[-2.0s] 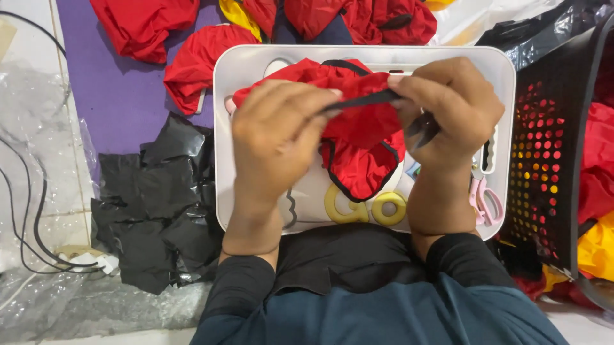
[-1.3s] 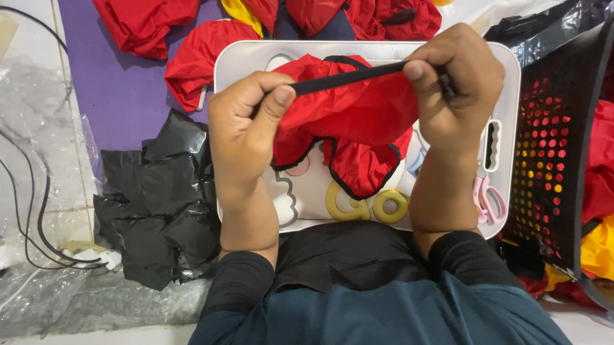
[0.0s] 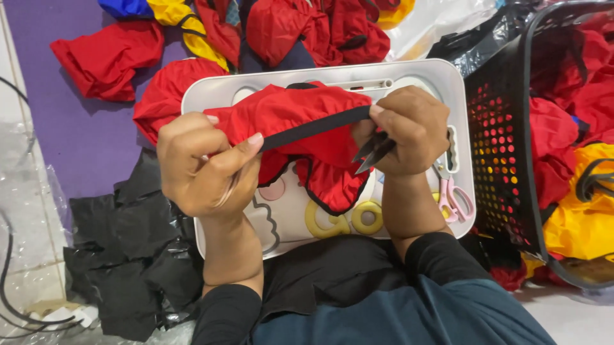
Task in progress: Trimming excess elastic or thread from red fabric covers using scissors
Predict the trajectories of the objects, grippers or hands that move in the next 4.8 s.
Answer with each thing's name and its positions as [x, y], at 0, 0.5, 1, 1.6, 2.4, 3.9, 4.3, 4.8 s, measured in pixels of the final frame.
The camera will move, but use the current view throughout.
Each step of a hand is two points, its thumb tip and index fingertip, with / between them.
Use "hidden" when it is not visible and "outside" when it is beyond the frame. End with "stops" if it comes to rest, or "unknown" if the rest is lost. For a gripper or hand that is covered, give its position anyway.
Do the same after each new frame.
red fabric cover with black trim: [305, 136] [306, 130] [306, 137] [309, 136] [304, 140] [312, 137] [317, 136] [322, 136]
black thread snips: [374, 151] [400, 143] [399, 118] [401, 107] [346, 154] [411, 132] [435, 77] [392, 102]
left hand: [259, 128]/[253, 146] [255, 133]/[252, 150] [259, 124]/[258, 119] [265, 139]/[259, 131] [290, 128]/[289, 120] [247, 119]/[245, 104] [224, 127]/[235, 132] [263, 138]/[257, 128]
right hand: [359, 106]/[378, 114] [392, 103]/[413, 110] [364, 91]/[367, 91] [366, 87]/[368, 85] [322, 118]/[334, 117] [368, 95]/[376, 96] [395, 72]/[393, 74] [349, 87]/[353, 86]

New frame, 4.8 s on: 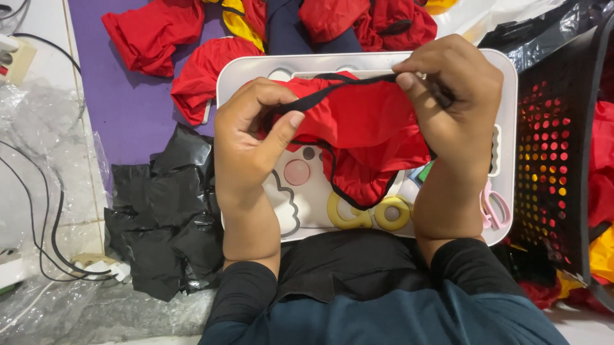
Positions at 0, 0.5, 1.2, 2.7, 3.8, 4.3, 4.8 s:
red fabric cover with black trim: [360, 125] [337, 139] [331, 113] [334, 148] [324, 124] [331, 118] [368, 112]
black thread snips: [440, 93] [367, 139] [437, 122] [378, 145] [431, 124] [445, 117] [447, 114]
left hand: [299, 121]/[295, 110] [316, 126]/[333, 121] [273, 97]/[264, 104] [336, 116]/[339, 103] outside [347, 324]/[377, 328] [372, 101]/[353, 82]
right hand: [394, 74]/[400, 73] [338, 105]/[342, 94] [425, 67]/[435, 88] [340, 124]/[346, 98] [394, 90]/[406, 87] [406, 83]/[417, 78] [414, 85]/[426, 83]

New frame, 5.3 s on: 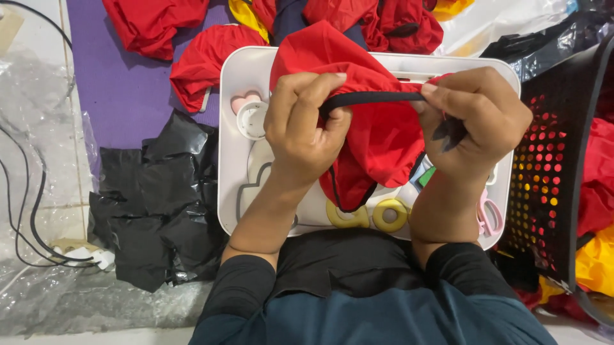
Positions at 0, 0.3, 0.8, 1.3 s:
red fabric cover with black trim: [365, 115] [360, 123] [353, 128] [357, 128]
black thread snips: [449, 131] [441, 135] [418, 129] [407, 119]
left hand: [331, 98]/[339, 74] [337, 103]/[327, 96] [347, 114]/[332, 96] [360, 108]/[359, 90]
right hand: [410, 88]/[429, 98] [403, 100]/[417, 100] [364, 117]/[389, 96] [376, 117]/[389, 98]

